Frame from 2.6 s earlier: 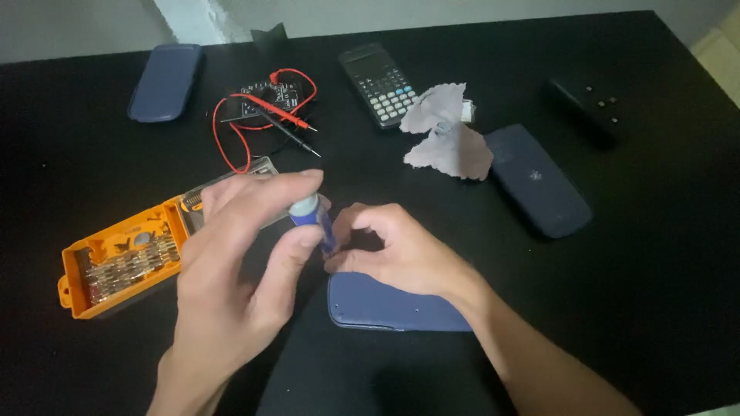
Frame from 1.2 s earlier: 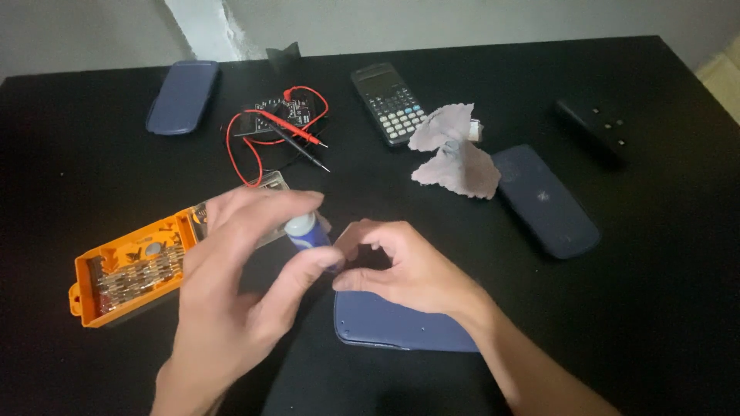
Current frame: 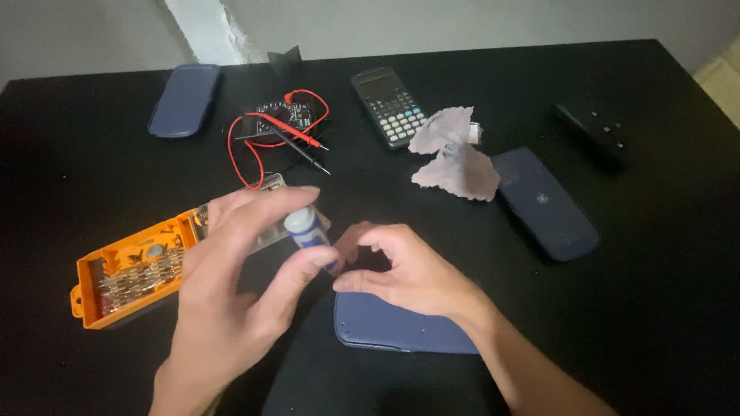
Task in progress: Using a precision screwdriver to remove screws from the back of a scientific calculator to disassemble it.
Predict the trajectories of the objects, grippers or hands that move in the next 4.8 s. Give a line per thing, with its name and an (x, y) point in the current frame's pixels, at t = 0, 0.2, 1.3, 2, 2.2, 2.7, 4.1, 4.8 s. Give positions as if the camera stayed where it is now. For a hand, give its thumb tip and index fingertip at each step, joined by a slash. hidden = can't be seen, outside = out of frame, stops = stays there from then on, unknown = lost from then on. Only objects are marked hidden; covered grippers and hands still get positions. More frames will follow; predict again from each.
left hand: (331, 254)/(313, 204) (349, 281)/(294, 223) (338, 266)/(298, 219) (351, 289)/(296, 230) (322, 275)/(311, 202) (349, 292)/(307, 211) (340, 270)/(309, 216) (341, 268)/(308, 218)
right hand: (333, 283)/(335, 272) (336, 280)/(333, 275) (333, 284)/(330, 271) (346, 279)/(337, 275) (335, 281)/(337, 278) (347, 279)/(334, 274) (332, 280)/(331, 275) (331, 282)/(328, 274)

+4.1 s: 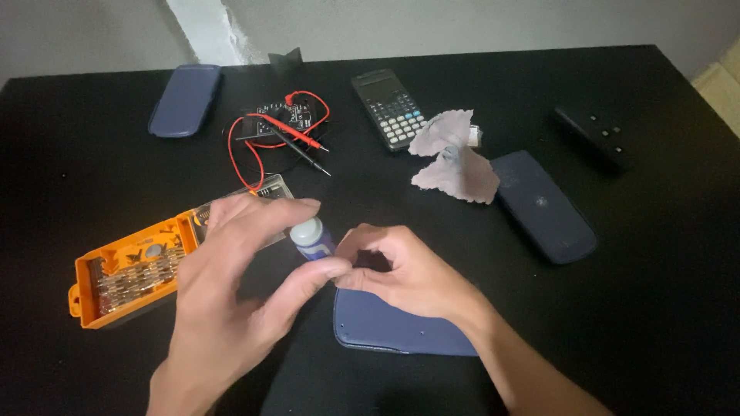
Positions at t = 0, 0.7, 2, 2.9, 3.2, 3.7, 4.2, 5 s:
left hand: (341, 271)/(311, 216) (343, 269)/(310, 218) (335, 265)/(318, 192) (335, 265)/(322, 191) (334, 262)/(317, 190) (334, 260)/(321, 190) (332, 260)/(319, 188) (334, 264)/(328, 188)

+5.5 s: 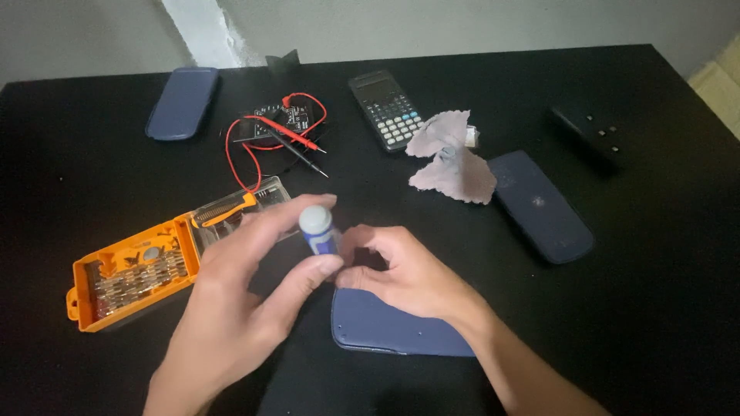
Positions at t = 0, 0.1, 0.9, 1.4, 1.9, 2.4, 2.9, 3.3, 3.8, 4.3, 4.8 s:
blue and grey precision screwdriver: (325, 243) (321, 244) (324, 240) (326, 241) (327, 241) (327, 241) (334, 241) (337, 240) (334, 237) (319, 225) (245, 187)
left hand: (333, 267)/(331, 207) (342, 270)/(325, 213) (336, 266)/(329, 209) (341, 268)/(334, 209) (341, 268)/(334, 210) (341, 267)/(334, 209) (338, 270)/(331, 208) (336, 279)/(336, 203) (341, 267)/(335, 202) (337, 256)/(326, 190) (267, 190)/(237, 170)
right hand: (332, 280)/(334, 270) (329, 285)/(336, 272) (333, 278)/(329, 265) (330, 279)/(328, 271) (332, 277)/(331, 273) (332, 277)/(333, 272) (332, 275)/(323, 266) (335, 275)/(328, 264) (333, 274)/(325, 266) (338, 269)/(332, 264) (410, 178)/(369, 187)

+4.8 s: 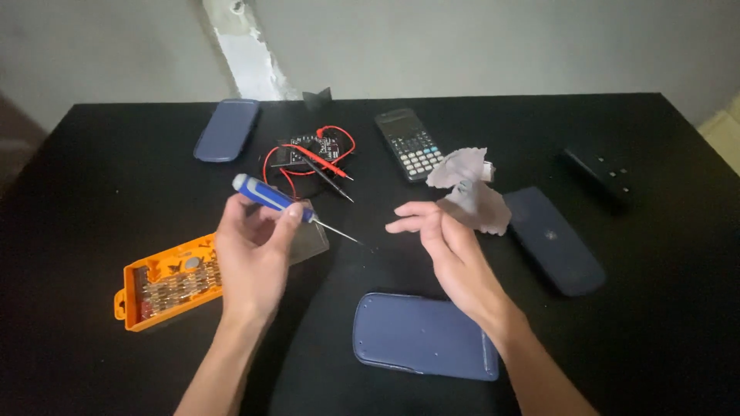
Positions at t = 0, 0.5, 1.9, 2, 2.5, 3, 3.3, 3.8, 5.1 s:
blue and grey precision screwdriver: (286, 205) (298, 208) (264, 195) (265, 196) (313, 215) (334, 225) (307, 211) (335, 226) (377, 258)
blue scientific calculator with screw holes: (424, 336) (424, 336) (406, 341) (381, 344) (375, 334) (397, 317) (396, 318) (399, 328) (399, 330)
left hand: (305, 209)/(280, 190) (321, 215)/(293, 196) (281, 199)/(265, 194) (285, 200)/(266, 191) (328, 229)/(320, 212) (348, 241)/(334, 230) (326, 223)/(312, 207) (348, 240)/(341, 217) (377, 284)/(380, 222)
right hand: (433, 204)/(395, 211) (432, 223)/(380, 216) (423, 381)/(379, 313) (413, 370)/(354, 308) (426, 319)/(414, 280) (435, 267)/(392, 246) (399, 314)/(396, 244) (400, 323)/(384, 248) (370, 291)/(380, 287)

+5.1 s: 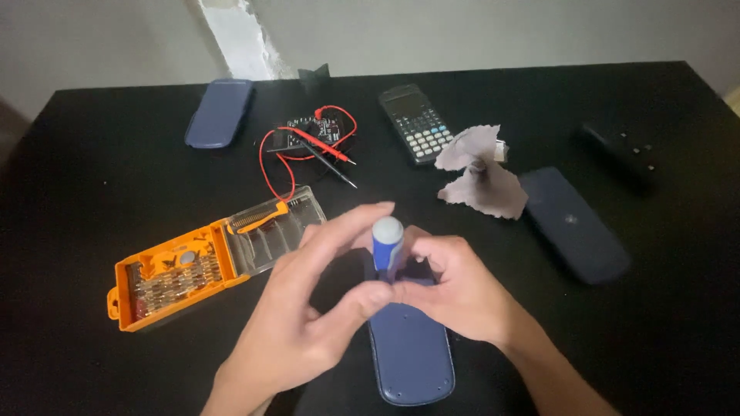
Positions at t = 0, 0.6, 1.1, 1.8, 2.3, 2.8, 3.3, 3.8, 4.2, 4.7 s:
blue and grey precision screwdriver: (386, 257) (386, 267) (387, 268) (384, 263) (383, 270) (381, 274) (372, 267) (371, 266) (370, 265) (362, 266)
left hand: (386, 286)/(388, 215) (384, 274)/(398, 234) (391, 275)/(397, 235) (370, 276)/(391, 220) (399, 280)/(395, 247) (373, 271)/(394, 241) (398, 285)/(368, 239) (382, 276)/(373, 237) (389, 285)/(362, 233) (380, 274)/(358, 236)
right hand: (377, 288)/(388, 284) (376, 301)/(382, 279) (377, 295)/(384, 287) (374, 298)/(384, 287) (373, 302)/(391, 295) (372, 301)/(383, 296) (375, 300)/(385, 291) (380, 308)/(384, 281) (377, 296)/(383, 288) (375, 304)/(374, 281)

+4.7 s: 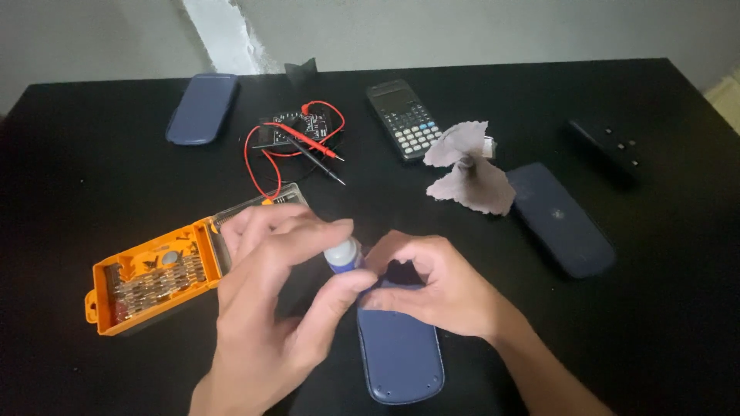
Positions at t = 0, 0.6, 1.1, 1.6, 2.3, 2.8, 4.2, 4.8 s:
blue and grey precision screwdriver: (348, 265) (354, 268) (345, 270) (340, 280) (373, 259) (366, 266) (351, 271) (366, 273)
left hand: (366, 273)/(343, 234) (352, 264)/(355, 240) (379, 281)/(341, 247) (383, 301)/(331, 262) (343, 285)/(350, 224) (357, 270)/(375, 230) (370, 274)/(363, 245) (362, 274)/(377, 244)

